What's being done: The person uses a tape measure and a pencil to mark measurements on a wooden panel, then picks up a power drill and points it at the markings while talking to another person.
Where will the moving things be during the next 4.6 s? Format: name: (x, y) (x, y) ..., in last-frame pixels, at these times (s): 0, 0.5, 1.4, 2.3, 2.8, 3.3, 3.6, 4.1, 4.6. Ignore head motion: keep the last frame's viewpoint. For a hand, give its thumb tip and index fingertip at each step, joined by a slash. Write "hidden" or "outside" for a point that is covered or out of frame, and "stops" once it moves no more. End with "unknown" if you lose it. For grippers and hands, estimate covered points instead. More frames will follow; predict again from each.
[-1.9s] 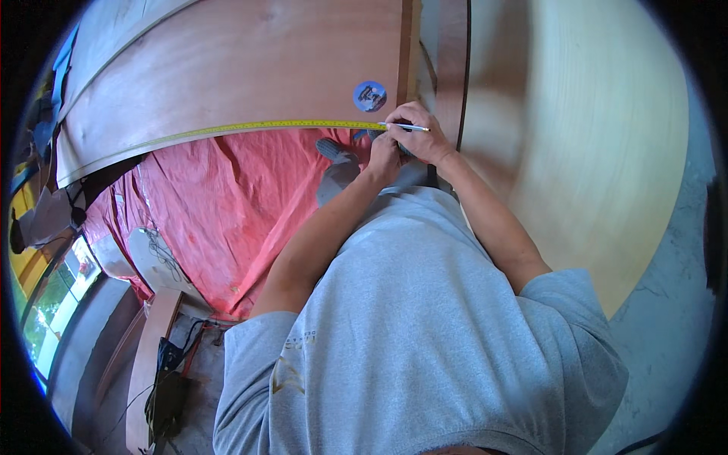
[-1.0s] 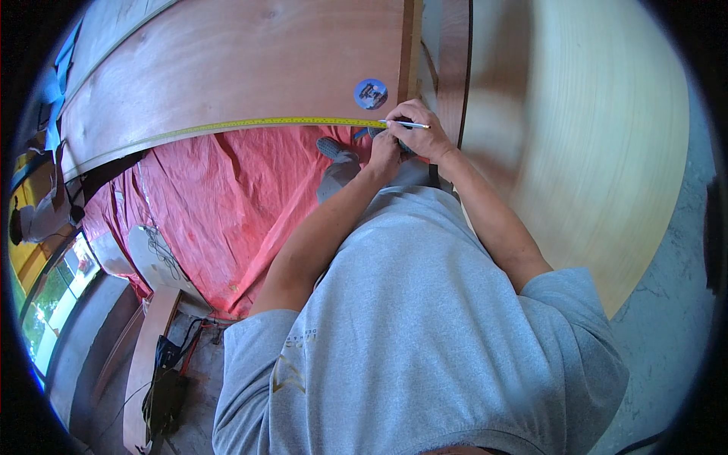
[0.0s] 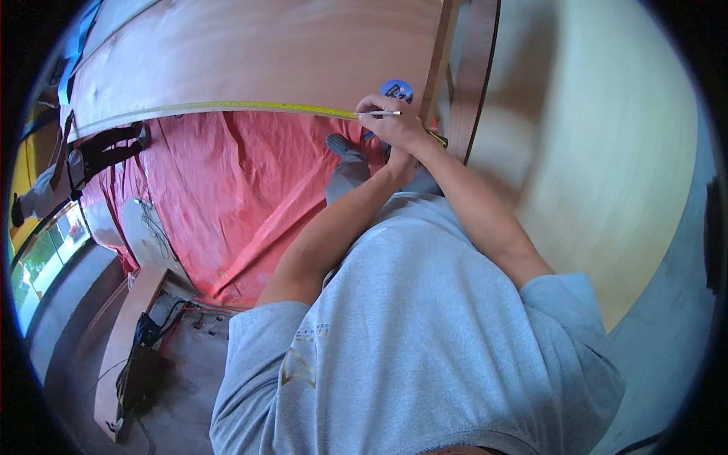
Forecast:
yellow tape measure: (279, 106) (275, 105) (279, 101) (279, 100) (279, 101) (278, 95) (274, 96) (261, 94) (263, 92)
white pencil: (380, 113) (379, 114) (379, 118) (382, 119) (383, 120) (383, 114) (395, 119) (390, 112) (392, 113)
left hand: (418, 123)/(431, 126) (419, 114)/(436, 121) (420, 117)/(431, 123) (419, 116)/(432, 122) (420, 116)/(433, 122) (420, 112)/(433, 119) (434, 115)/(444, 122) (432, 104)/(442, 113) (435, 109)/(444, 118)

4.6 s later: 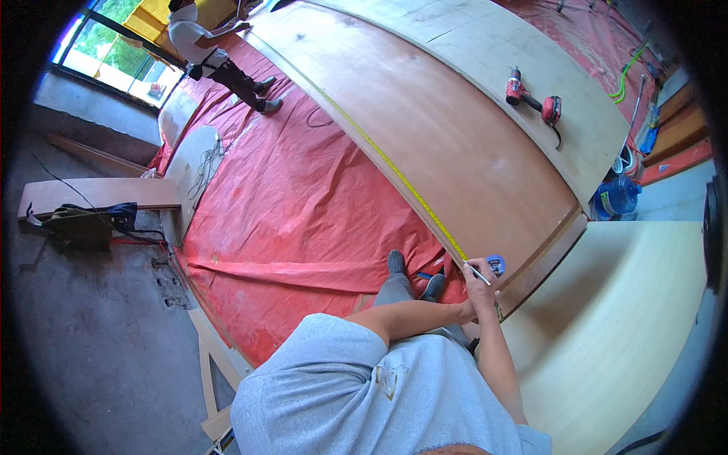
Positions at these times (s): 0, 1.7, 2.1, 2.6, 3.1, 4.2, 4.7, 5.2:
yellow tape measure: (407, 184) (432, 215) (418, 198) (416, 193) (423, 194) (420, 191) (389, 159) (416, 183)
white pencil: (479, 274) (501, 306) (495, 313) (503, 305) (507, 300) stops
left hand: (500, 290)/(500, 300) (494, 294)/(494, 305) (498, 290)/(501, 297) (499, 282)/(495, 304) (499, 282)/(491, 305) (474, 264)/(473, 259) (448, 239)/(460, 235) (456, 233)/(462, 231)
right hand: (467, 263)/(471, 261) (497, 287)/(500, 282) (489, 295)/(498, 289) (497, 293)/(501, 290) (498, 291)/(502, 289) (495, 284)/(502, 285) (502, 283)/(505, 284) (501, 285)/(507, 286)

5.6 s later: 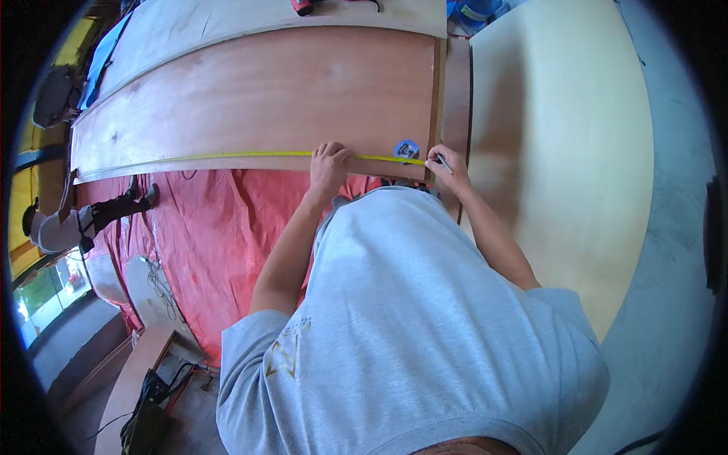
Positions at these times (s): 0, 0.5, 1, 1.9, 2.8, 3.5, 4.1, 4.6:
yellow tape measure: (284, 152) (285, 151) (287, 151) (289, 159) (270, 155) (282, 160) stops
white pencil: (444, 163) (437, 169) (435, 175) (437, 179) (441, 184) (416, 171) (400, 169) (398, 171)
left hand: (350, 157)/(352, 149) (350, 155)/(352, 150) (359, 153)/(357, 149) (363, 160)/(360, 155) (372, 161)/(371, 157) (368, 163)/(362, 157) (367, 156)/(362, 150) (365, 161)/(365, 152)
right hand: (428, 160)/(433, 155) (423, 160)/(430, 155) (419, 159)/(430, 157) (418, 169)/(427, 166) (421, 175)/(429, 166) (394, 162)/(391, 158) (380, 167)/(383, 163) (379, 168)/(384, 165)

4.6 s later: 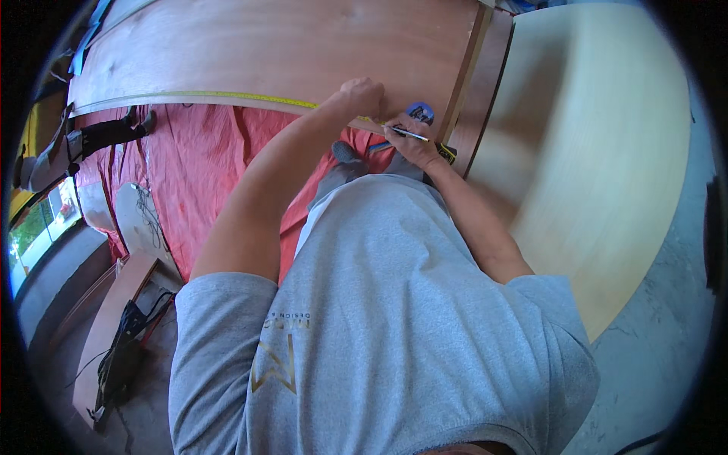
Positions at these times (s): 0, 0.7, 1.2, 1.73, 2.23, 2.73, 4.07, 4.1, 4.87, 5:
yellow tape measure: (280, 99) (280, 100) (277, 99) (278, 98) (276, 98) (275, 99) (261, 96) (261, 94) (258, 94) (277, 87)
left hand: (373, 115)/(375, 104) (373, 116)/(374, 105) (375, 114)/(373, 102) (373, 114)/(372, 102) (373, 118)/(374, 103) (374, 116)/(374, 101) (395, 117)/(387, 105) (394, 117)/(386, 105) (387, 112)/(383, 106) (395, 119)/(396, 111)

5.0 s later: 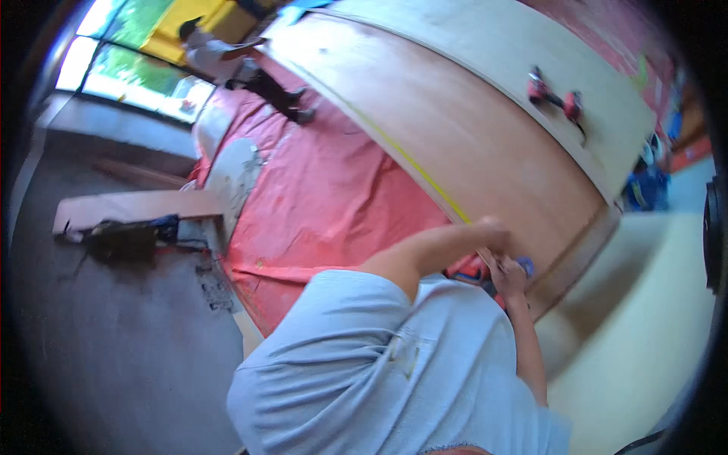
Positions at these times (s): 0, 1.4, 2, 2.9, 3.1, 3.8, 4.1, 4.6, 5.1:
yellow tape measure: (423, 174) (440, 198) (440, 198) (445, 202) stops
white pencil: (498, 263) (525, 287) stops
left hand: (497, 248)/(500, 242) (486, 239)/(489, 227) (486, 237)/(488, 226) (499, 250)/(497, 242) (511, 263)/(508, 254) stops
right hand: (490, 254)/(496, 252) (514, 273)/(516, 273) stops

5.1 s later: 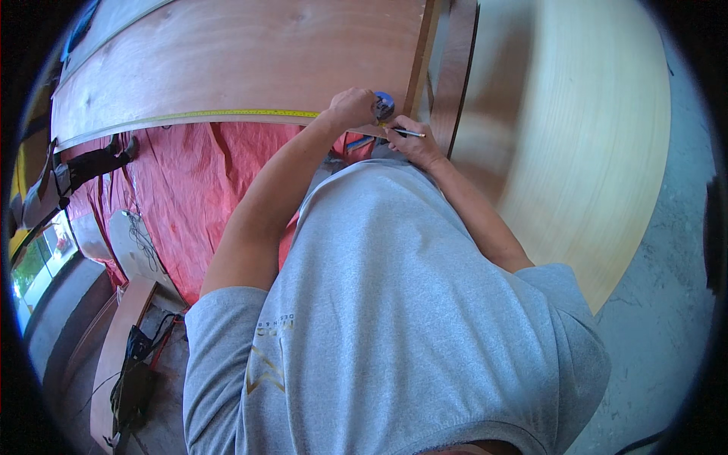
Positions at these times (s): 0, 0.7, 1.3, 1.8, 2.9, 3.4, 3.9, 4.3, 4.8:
white pencil: (406, 132) (407, 132) (406, 133) (405, 132) (416, 144) (408, 145) (415, 137) (414, 139) (396, 133)
right hand: (388, 129)/(390, 127) (388, 128)/(391, 128) (388, 128)/(392, 129) (389, 129)/(392, 129) (397, 136)/(406, 117) (396, 135)/(401, 119) (401, 129)/(408, 124) (402, 127)/(405, 125) (394, 126)/(395, 121)

